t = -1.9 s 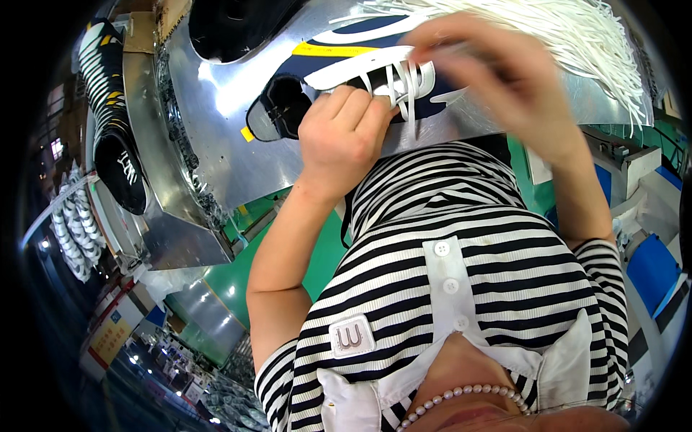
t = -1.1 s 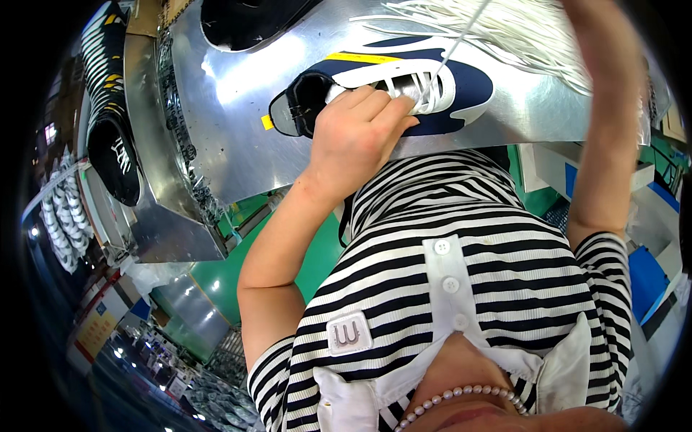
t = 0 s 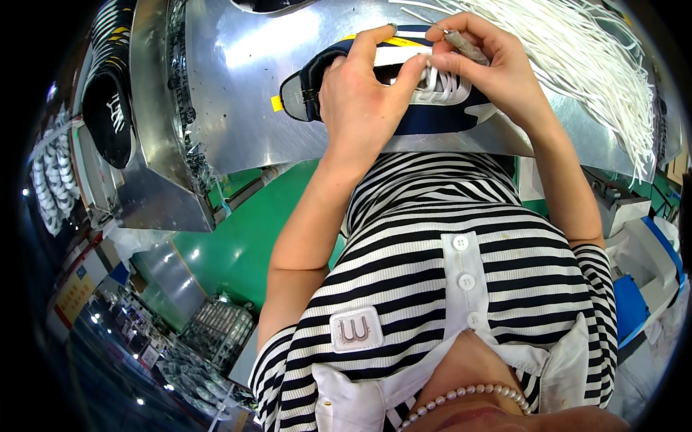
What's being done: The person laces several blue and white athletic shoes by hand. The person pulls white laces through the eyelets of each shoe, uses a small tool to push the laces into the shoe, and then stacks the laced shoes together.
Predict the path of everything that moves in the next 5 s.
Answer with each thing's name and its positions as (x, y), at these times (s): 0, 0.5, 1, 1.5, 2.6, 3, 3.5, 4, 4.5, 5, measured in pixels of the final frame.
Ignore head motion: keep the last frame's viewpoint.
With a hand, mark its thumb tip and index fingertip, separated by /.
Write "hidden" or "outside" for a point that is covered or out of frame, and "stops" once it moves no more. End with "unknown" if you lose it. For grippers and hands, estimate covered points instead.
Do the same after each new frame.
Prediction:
navy and white shoe upper: (398, 84) (402, 89) (399, 88) (394, 79) (416, 58) (409, 65) (413, 71) (416, 70) (415, 86) (424, 92)
white shoelace: (438, 81) (440, 90) (434, 93) (422, 79) (440, 60) (436, 65) (439, 66) (440, 70) (445, 88) (448, 89)
small lacing hook tool: (463, 44) (455, 54) (471, 80) hidden (447, 108) (462, 101) (468, 87) (447, 99) (492, 53) (488, 60)
left hand: (417, 62)/(387, 38) (423, 75)/(395, 45) (415, 77)/(393, 45) (394, 66)/(379, 37) (417, 33)/(402, 17) (407, 103)/(402, 78) (426, 95)/(408, 78) (435, 109)/(432, 89) (411, 132)/(398, 120) (412, 108)/(426, 104)
right hand: (432, 60)/(429, 43) (429, 55)/(429, 39) (451, 81)/(461, 73) (466, 63)/(468, 51) (426, 117)/(421, 102) (436, 104)/(440, 97) (450, 90)/(452, 82) (441, 100)/(447, 105) (477, 49)/(477, 42) (468, 62)/(467, 55)

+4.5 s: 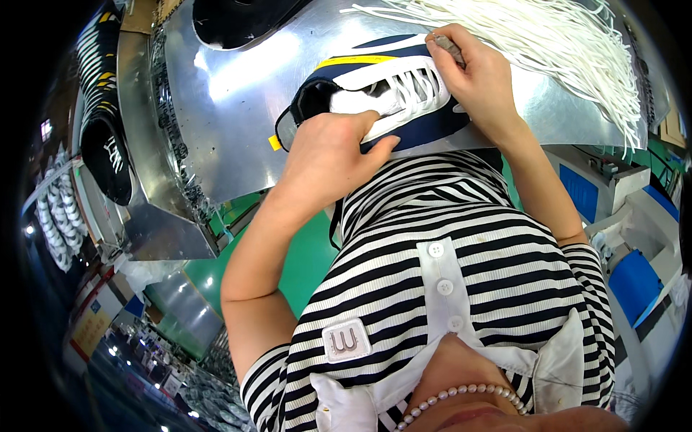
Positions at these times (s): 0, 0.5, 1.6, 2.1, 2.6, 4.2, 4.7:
navy and white shoe upper: (376, 97) (385, 102) (373, 95) (126, 150) (116, 176) (105, 174) (105, 174)
white shoelace: (409, 93) (410, 89) (110, 171) stops
small lacing hook tool: (449, 49) (446, 57) (471, 54) (466, 41) (434, 33) (423, 52) (422, 66)
navy and white shoe upper: (240, 22) (240, 22) (240, 22) (240, 22) (240, 22) (323, 69) (327, 81)
left hand: (382, 142)/(369, 132) (379, 118)/(393, 112) (341, 166)/(326, 157) (162, 179)/(139, 153) (100, 117)/(100, 141) (307, 58)/(352, 54) (367, 69)/(369, 61)
right hand: (432, 48)/(433, 40) (425, 63)/(425, 55) (450, 53)/(451, 47) (448, 43)/(446, 43) (417, 33)/(417, 13) (389, 57)/(400, 30) (385, 76)/(411, 52)

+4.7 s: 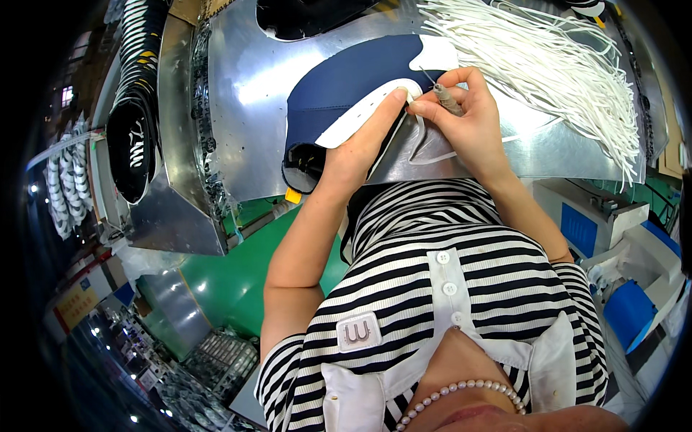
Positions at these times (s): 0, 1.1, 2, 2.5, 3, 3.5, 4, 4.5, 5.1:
small lacing hook tool: (447, 99) (445, 99) (418, 126) (508, 126) (454, 58) (459, 117) (448, 111) (472, 64) (477, 68)
navy and white shoe upper: (362, 103) (355, 117) (321, 57) (397, 97) (388, 98) (395, 95) (388, 93) (372, 90) (383, 88)
white shoelace: (417, 140) (410, 149) (374, 100) (483, 152) (435, 89) (431, 67) (439, 77) (429, 147) (431, 147)
left hand: (402, 97)/(403, 90) (384, 107)/(392, 105) (323, 93)/(316, 82) (414, 118)/(406, 104) (424, 101)/(406, 97) (419, 98)/(404, 98) (399, 119)/(409, 108) (380, 91)/(381, 101) (386, 93)/(385, 91)
right hand: (415, 105)/(438, 86) (437, 97)/(436, 82) (414, 135)/(417, 130) (486, 139)/(479, 127) (431, 62)/(430, 51) (447, 116)/(451, 113) (451, 120)/(454, 107) (441, 73)/(455, 49) (442, 72)/(451, 61)

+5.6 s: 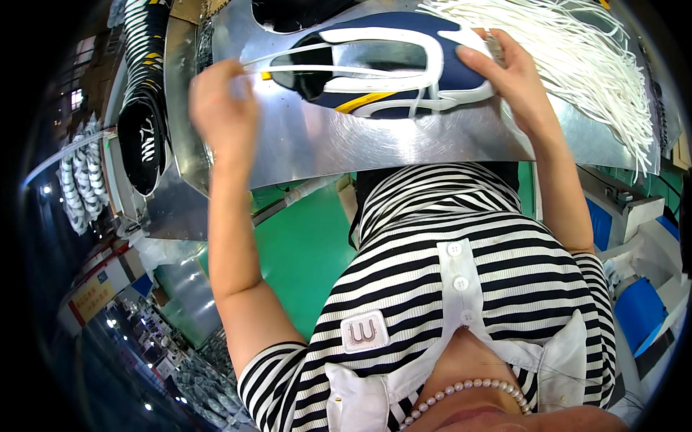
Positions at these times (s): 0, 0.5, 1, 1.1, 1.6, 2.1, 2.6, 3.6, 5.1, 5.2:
small lacing hook tool: (493, 50) (529, 64) (469, 60) (456, 61) (457, 78) (458, 80) (472, 42) (465, 49) (441, 88) (440, 84)
navy and white shoe upper: (384, 67) (404, 70) (394, 70) (391, 86) (390, 83) (395, 85) (407, 87) (399, 86) (402, 105) (408, 102)
white shoelace: (346, 69) (434, 76) (445, 80) (437, 88) (438, 103) (443, 104) (441, 100) (445, 86) (426, 112) (444, 96)
left hand: (239, 83)/(237, 78) (376, 41)/(373, 32) (399, 72)/(387, 76) (407, 66)/(409, 92) (418, 80)/(414, 78) (418, 82)/(420, 86) (412, 80)/(414, 91) (412, 117)/(400, 111) (420, 140)/(410, 127) (420, 141)/(408, 119)
right hand: (464, 52)/(468, 40) (492, 55)/(504, 44) (443, 63)/(437, 50) (434, 68)/(433, 51) (444, 81)/(446, 64) (449, 87)/(453, 81) (461, 37)/(454, 40) (465, 60)/(460, 44) (428, 80)/(417, 69) (455, 29)/(440, 17)

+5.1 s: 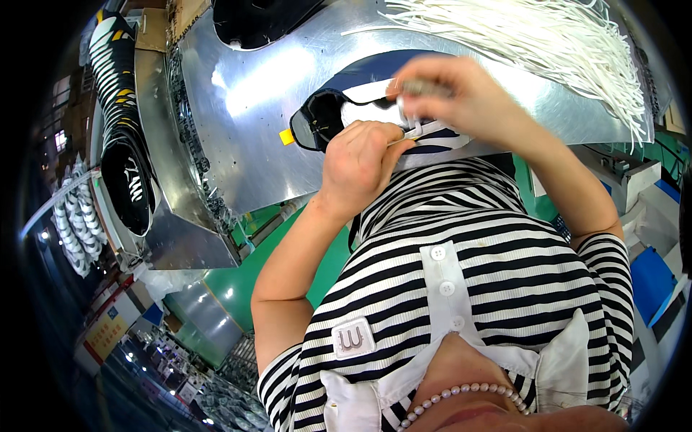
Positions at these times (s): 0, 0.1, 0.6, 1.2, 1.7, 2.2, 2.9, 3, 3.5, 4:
small lacing hook tool: (426, 89) (424, 84) (416, 65) (445, 78) (465, 89) (464, 190) (443, 142) (451, 152) (436, 53) (456, 100)
navy and white shoe upper: (387, 110) (392, 107) (375, 111) (381, 94) (384, 88) (371, 52) (356, 38) (359, 55) (373, 75) (377, 72)
white shoelace: (413, 117) (431, 100) (410, 104) (409, 93) (409, 84) (416, 72) (401, 48) (404, 68) (406, 68) (412, 60)
left hand: (410, 144)/(398, 134) (411, 146)/(395, 126) (389, 97)/(363, 82) (387, 112)/(373, 85) (371, 88)/(354, 66) (391, 77)/(380, 68) (384, 82)/(371, 65) (388, 86)/(381, 68) (408, 95)/(387, 79) (414, 92)/(387, 84)
right hand: (412, 82)/(398, 72) (435, 24)/(417, 12) (398, 78)/(395, 66) (393, 106)/(397, 88) (447, 109)/(458, 87) (456, 189)/(461, 181) (423, 149)/(421, 144) (430, 159)/(428, 148) (415, 57)/(415, 44) (440, 102)/(446, 96)

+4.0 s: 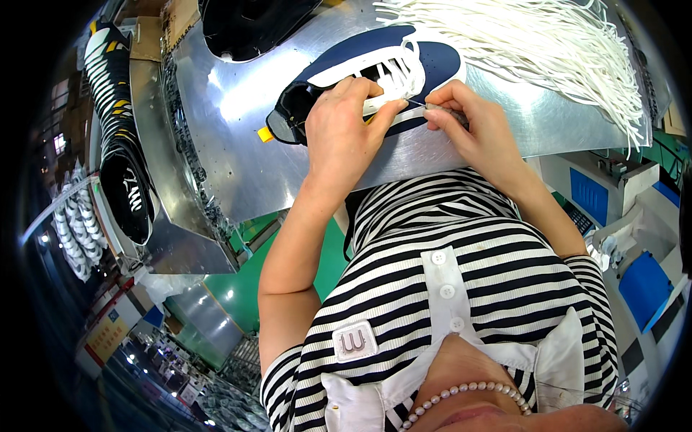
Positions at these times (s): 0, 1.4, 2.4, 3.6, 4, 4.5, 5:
small lacing hook tool: (446, 111) hidden (422, 94) (360, 94) (406, 70) (423, 66) (402, 107)
navy and white shoe upper: (365, 84) (376, 105) (360, 115) (350, 117) (359, 112) (365, 115) (368, 110)
white shoelace: (400, 71) (406, 114) (392, 115) (374, 130) (378, 113) (392, 118) (368, 114)
left hand: (402, 104)/(375, 96) (397, 141)/(390, 128) (380, 104)/(348, 81) (349, 111)/(342, 87) (355, 106)/(339, 79) (368, 121)/(344, 83) (357, 91)/(351, 75)
right hand: (428, 114)/(435, 106) outside (402, 93)/(407, 82) (378, 108)/(369, 84) (398, 87)/(400, 68) (400, 72)/(396, 58) (390, 116)/(386, 103)

